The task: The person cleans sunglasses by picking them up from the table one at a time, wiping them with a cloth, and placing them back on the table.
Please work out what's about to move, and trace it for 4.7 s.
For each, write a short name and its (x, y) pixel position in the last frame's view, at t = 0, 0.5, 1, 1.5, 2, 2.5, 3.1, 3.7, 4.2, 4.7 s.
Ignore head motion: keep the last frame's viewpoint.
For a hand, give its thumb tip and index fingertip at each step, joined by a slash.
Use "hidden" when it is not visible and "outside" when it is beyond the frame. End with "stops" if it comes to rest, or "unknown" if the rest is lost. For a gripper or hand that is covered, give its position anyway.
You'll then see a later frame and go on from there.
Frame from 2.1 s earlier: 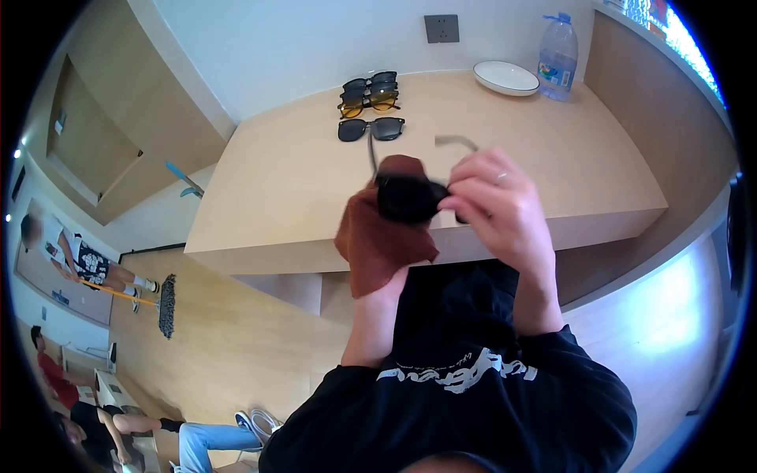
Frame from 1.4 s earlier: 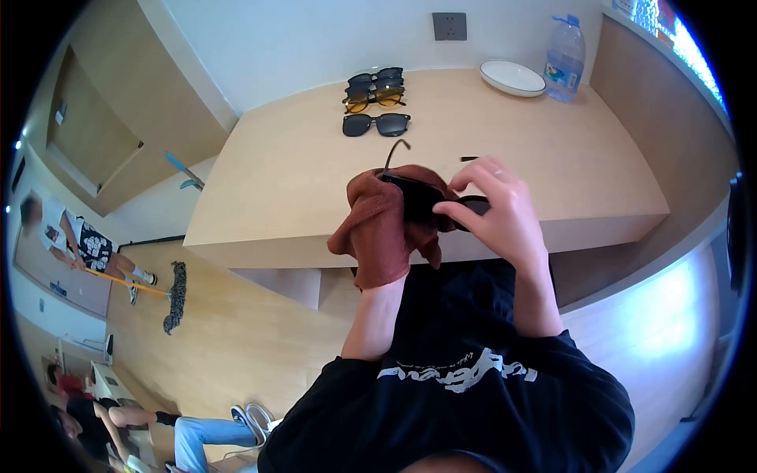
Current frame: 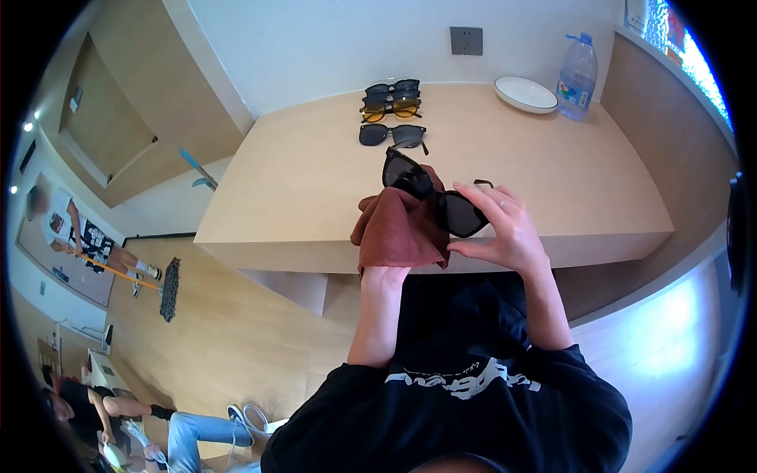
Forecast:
reddish-brown cleaning cloth: (400, 227) (390, 226) (390, 228) (384, 223) (411, 234) (421, 233) (417, 237) (419, 246) (395, 231) (393, 238)
black thick-framed sunglasses: (435, 195) (438, 200) (423, 212) (437, 216) (415, 178) (397, 195) (409, 195) (410, 203) (454, 197) (457, 247)
left hand: (419, 211)/(410, 202) (408, 191)/(412, 176) (425, 217)/(412, 198) (398, 196)/(399, 188) (444, 223)/(430, 213) (438, 248)/(424, 222) (439, 220)/(434, 218) (427, 227)/(419, 222) (417, 207)/(416, 203) (399, 205)/(406, 200)
right hand: (459, 235)/(460, 186) (462, 239)/(460, 191) (454, 244)/(445, 201) (466, 246)/(455, 202) (434, 226)/(439, 158) (488, 184)/(486, 142) (464, 168)/(453, 153) (464, 170)/(453, 151) (513, 159)/(501, 140) (493, 178)/(479, 163)

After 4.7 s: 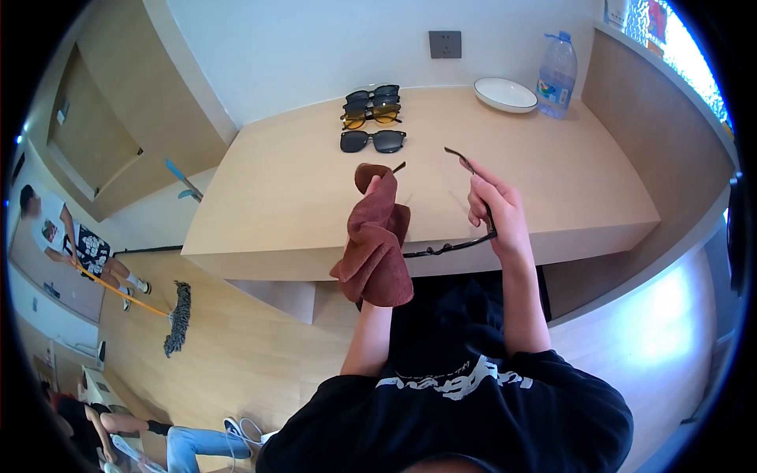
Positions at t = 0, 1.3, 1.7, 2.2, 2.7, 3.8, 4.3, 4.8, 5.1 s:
reddish-brown cleaning cloth: (376, 242) (342, 250) (345, 248) (337, 235) (345, 238) (340, 230) (352, 211) (356, 211) (347, 210)
black thick-framed sunglasses: (440, 248) (384, 246) (391, 226) (373, 158) (375, 152) (367, 140) (365, 140) (365, 140) (358, 129)
left hand: (381, 210)/(387, 205) (357, 228)/(365, 207) (336, 213)/(350, 195) (341, 232)/(354, 225) (353, 227)/(364, 220) (342, 208)/(345, 194) (319, 197)/(337, 181) (361, 202)/(350, 194) (364, 198)/(354, 193)
right hand: (472, 179)/(458, 165) (403, 267)/(381, 221) (417, 247)/(401, 199) (386, 162)/(375, 147) (387, 161)/(387, 137) (384, 158)/(389, 117) (376, 160)/(376, 122) (370, 159)/(370, 129) (363, 148)/(367, 122)

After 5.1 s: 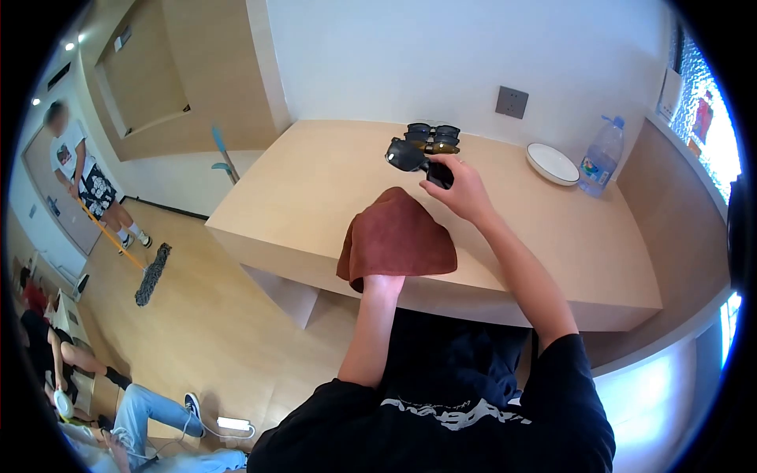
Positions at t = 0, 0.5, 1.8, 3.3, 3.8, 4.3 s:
reddish-brown cleaning cloth: (396, 239) (408, 265) (416, 278) (407, 278) (420, 293) (400, 270)
black thick-framed sunglasses: (425, 164) (411, 213) (448, 240) (503, 213) (456, 257) (491, 263)
left hand: (417, 233)/(406, 225) (449, 239)/(436, 217) (428, 240)/(450, 229) (431, 267)/(418, 261) (456, 283)/(453, 262) (427, 251)/(418, 222)
right hand: (425, 184)/(433, 160) (416, 236)/(420, 204) (434, 269)/(461, 232) (475, 246)/(504, 217) (465, 275)/(473, 232) (485, 282)/(495, 253)

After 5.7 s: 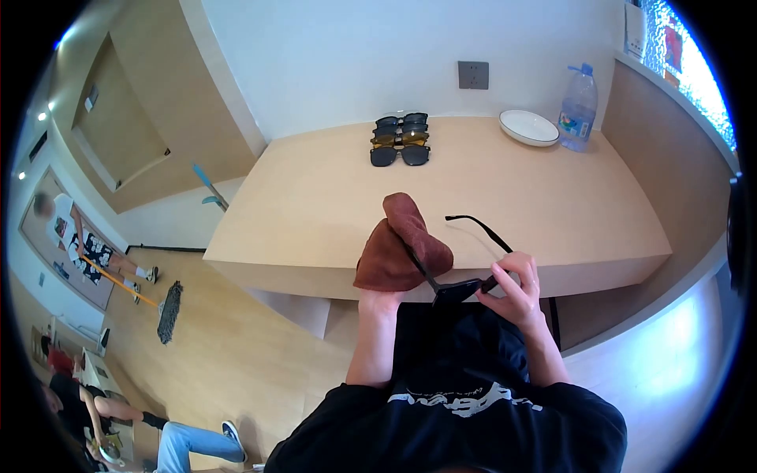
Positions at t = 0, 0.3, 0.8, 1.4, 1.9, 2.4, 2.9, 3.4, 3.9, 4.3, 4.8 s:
reddish-brown cleaning cloth: (399, 248) (397, 251) (397, 260) (391, 262) (393, 260) (387, 250) (385, 256) (384, 247) (376, 255) (392, 248) (388, 241)
black thick-framed sunglasses: (478, 284) (478, 280) (451, 236) (441, 238) (441, 237) (428, 235) (422, 240) (419, 230) (414, 235) (422, 208) (411, 214)
left hand: (405, 239)/(404, 230) (435, 241)/(422, 232) (421, 249)/(410, 237) (387, 226)/(421, 227) (399, 226)/(414, 229) (362, 215)/(396, 213) (374, 212)/(415, 219) (355, 213)/(384, 207) (358, 212)/(392, 214) (385, 201)/(413, 197) (429, 221)/(418, 201)
right hand: (483, 284)/(486, 269) (477, 279)/(485, 271) (458, 252)/(452, 231) (458, 266)/(489, 204) (489, 245)/(495, 206) (480, 248)/(475, 237) (477, 258)/(476, 247) (472, 242)/(469, 237) (465, 247)/(465, 241) (477, 229)/(469, 223) (460, 227)/(456, 226)

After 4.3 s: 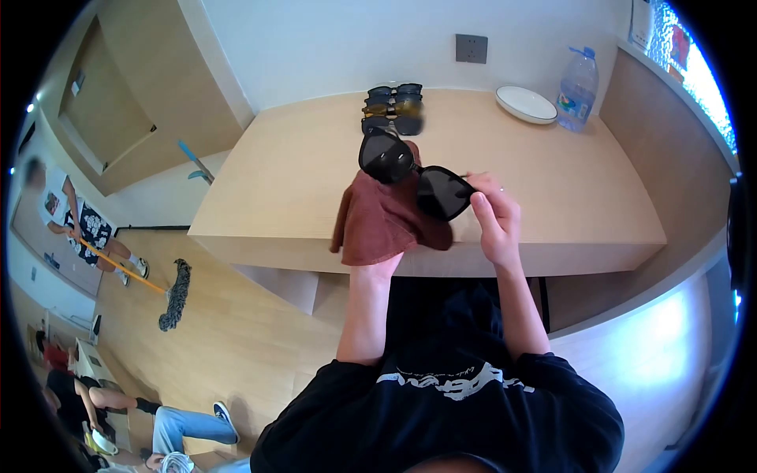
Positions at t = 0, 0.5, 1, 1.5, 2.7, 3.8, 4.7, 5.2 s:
reddish-brown cleaning cloth: (383, 214) (378, 208) (406, 215) (398, 225) (417, 254) (363, 214) (386, 186) (383, 197)
black thick-framed sunglasses: (416, 173) (406, 180) (399, 174) (395, 177) (438, 195) (488, 103) (455, 96) (454, 91)
left hand: (377, 165)/(406, 161) (423, 188)/(412, 166) (432, 202)/(423, 192) (429, 209)/(421, 205) (445, 224)/(440, 210) (349, 194)/(376, 184) (353, 179)/(377, 169) (345, 192)/(367, 180)
right hand: (473, 197)/(465, 191) (455, 195)/(452, 194) (438, 187)/(442, 180) (434, 203)/(444, 177) (468, 200)/(467, 173) (496, 92)/(497, 99) (458, 102)/(475, 83) (465, 96)/(472, 75)

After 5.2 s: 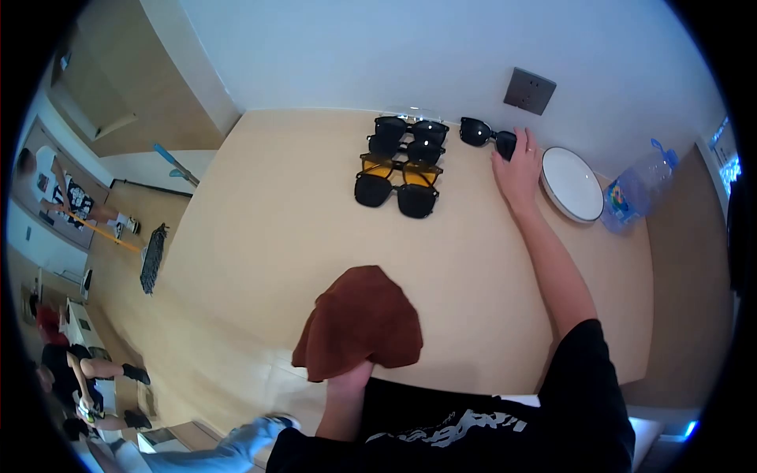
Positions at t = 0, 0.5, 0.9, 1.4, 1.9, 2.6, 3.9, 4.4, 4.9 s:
reddish-brown cleaning cloth: (360, 323) (350, 327) (355, 318) (367, 339) (369, 412) (360, 385) (357, 416) (346, 406) (354, 408)
dark sunglasses with metal chain arms: (395, 195) (389, 195) (395, 196) (411, 277) (442, 405) (429, 407) (411, 386) (406, 382) (397, 370)
left hand: (317, 316)/(347, 289) (333, 306)/(359, 284) (325, 300)/(348, 279) (366, 321)/(389, 295) (367, 396)/(395, 390) (336, 361)/(351, 363) (383, 406)/(388, 413) (353, 396)/(356, 372) (374, 408)/(399, 373)
right hand: (503, 154)/(521, 130) (398, 224)/(403, 190) (401, 220)/(401, 186) (417, 325)/(427, 285) (449, 416)/(457, 418) (434, 408)/(435, 414) (424, 409)/(448, 400) (414, 413)/(439, 398) (402, 408)/(431, 396)

